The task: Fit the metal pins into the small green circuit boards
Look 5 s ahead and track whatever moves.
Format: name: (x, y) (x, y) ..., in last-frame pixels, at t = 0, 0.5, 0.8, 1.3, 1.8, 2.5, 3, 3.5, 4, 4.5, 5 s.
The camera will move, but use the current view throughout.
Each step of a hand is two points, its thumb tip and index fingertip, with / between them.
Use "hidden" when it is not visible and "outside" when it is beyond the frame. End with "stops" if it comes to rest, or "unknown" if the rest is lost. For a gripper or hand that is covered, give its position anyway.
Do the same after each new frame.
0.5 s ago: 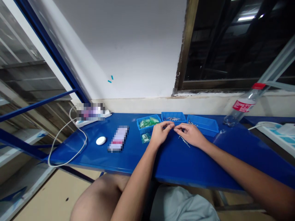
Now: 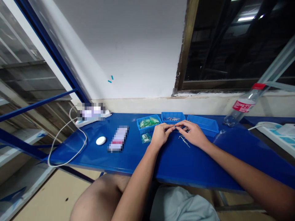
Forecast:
left hand: (175, 128)/(176, 127) (174, 129)/(176, 127) (174, 129)/(176, 122) (175, 131)/(171, 122) (174, 134)/(174, 122) (177, 127)/(174, 123) (174, 128)/(172, 118) (176, 133)/(178, 121) (175, 128)/(174, 118) (174, 126)/(172, 118) (175, 128)/(176, 126)
right hand: (178, 128)/(175, 127) (177, 129)/(177, 130) (176, 130)/(177, 129) (179, 127)/(177, 122) (176, 131)/(173, 128) (178, 130)/(174, 125) (176, 130)/(174, 128) (178, 129)/(179, 132) (179, 126)/(178, 130) (178, 129)/(176, 132) (178, 127)/(175, 126)

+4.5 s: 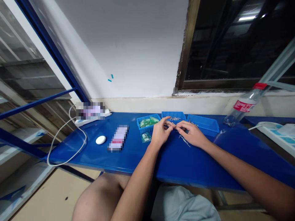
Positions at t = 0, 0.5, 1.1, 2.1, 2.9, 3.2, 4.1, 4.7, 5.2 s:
thin metal pin: (176, 126) (175, 125) (186, 116) (178, 122) (176, 128) (176, 126) (175, 128) (176, 128) (178, 126)
left hand: (174, 126)/(172, 117) (175, 127)/(176, 126) (182, 135)/(180, 129) (171, 132)/(174, 132) (174, 131)/(176, 124) (176, 129)/(176, 123) (175, 132)/(174, 121) (175, 128)/(173, 121) (179, 128)/(175, 120)
right hand: (178, 128)/(176, 132) (178, 126)/(176, 126) (187, 118)/(185, 118) (180, 124)/(177, 124) (179, 131)/(177, 130) (180, 130)/(175, 126) (177, 129)/(175, 126) stops

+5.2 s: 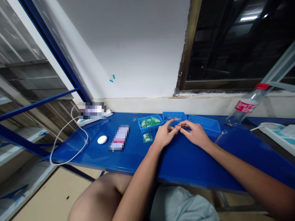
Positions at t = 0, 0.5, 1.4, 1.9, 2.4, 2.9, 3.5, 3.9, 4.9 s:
thin metal pin: (179, 126) (176, 127) (179, 127) (184, 125) (187, 124) (188, 125) (178, 127) (181, 125) (182, 126)
left hand: (180, 129)/(177, 120) (175, 129)/(173, 118) (177, 127)/(175, 116) (175, 125)/(175, 118) (185, 141)/(183, 136) (176, 135)/(179, 134) (175, 128)/(177, 123) (180, 128)/(178, 121) (176, 127)/(175, 118)
right hand: (180, 128)/(178, 127) (179, 129)/(175, 128) (181, 126)/(180, 130) (179, 126)/(178, 127) (183, 120)/(182, 123) (181, 122)/(181, 129) (179, 130)/(179, 129) (182, 129)/(179, 125) (179, 126)/(178, 130)

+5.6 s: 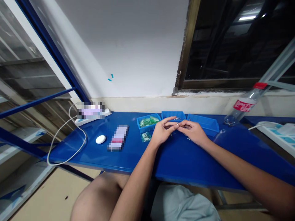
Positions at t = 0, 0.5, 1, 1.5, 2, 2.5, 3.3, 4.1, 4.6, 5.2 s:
thin metal pin: (180, 125) (180, 119) (183, 126) (183, 125) (175, 127) (176, 127) (174, 127) (175, 126) (179, 125) (184, 122)
left hand: (179, 127)/(176, 118) (174, 130)/(177, 126) (170, 133)/(176, 132) (168, 127)/(175, 124) (171, 127)/(176, 118) (177, 128)/(177, 119) (175, 130)/(173, 117) (175, 124)/(172, 116) (178, 127)/(181, 127) (179, 136)/(181, 132)
right hand: (178, 128)/(179, 128) (180, 120)/(179, 124) (178, 124)/(178, 130) (178, 125)/(178, 131) (177, 128)/(176, 127) (178, 131)/(177, 130) (176, 129)/(175, 128) (176, 128)/(175, 131) (176, 127)/(179, 129) (178, 122)/(177, 125)

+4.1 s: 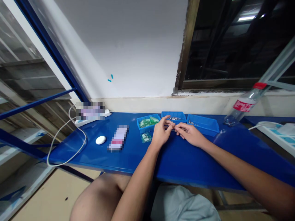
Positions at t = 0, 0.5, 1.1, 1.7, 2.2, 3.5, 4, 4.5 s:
thin metal pin: (175, 126) (179, 125) (184, 123) (181, 125) (174, 127) (175, 128) (178, 129) (177, 126)
left hand: (174, 124)/(172, 117) (178, 127)/(181, 127) (179, 137)/(181, 132) (170, 133)/(176, 133) (172, 126)/(175, 123) (174, 132)/(177, 124) (176, 133)/(177, 123) (177, 127)/(176, 124)
right hand: (176, 128)/(175, 131) (176, 127)/(179, 129) (178, 123)/(177, 125) (176, 126)/(178, 130) (176, 130)/(175, 130) (175, 129)/(178, 132) (180, 128)/(180, 130) (176, 129)/(175, 130)

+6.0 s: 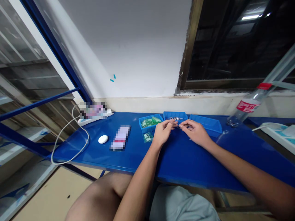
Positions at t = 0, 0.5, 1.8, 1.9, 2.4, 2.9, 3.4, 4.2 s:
thin metal pin: (179, 125) (177, 128) (180, 127) (179, 127) (176, 126) (172, 125) (179, 127) (176, 127)
left hand: (173, 122)/(176, 121) (179, 131)/(172, 116) (174, 124)/(174, 117) (174, 123)/(173, 115) (172, 123)/(173, 116) (171, 125)/(172, 120) (179, 128)/(180, 125) (176, 126)/(174, 122)
right hand: (180, 126)/(180, 127) (179, 129)/(177, 128) (178, 127)/(177, 129) (176, 133)/(172, 133) (171, 139)/(164, 141) (179, 131)/(170, 127) (179, 129)/(179, 128) (177, 128)/(178, 128)

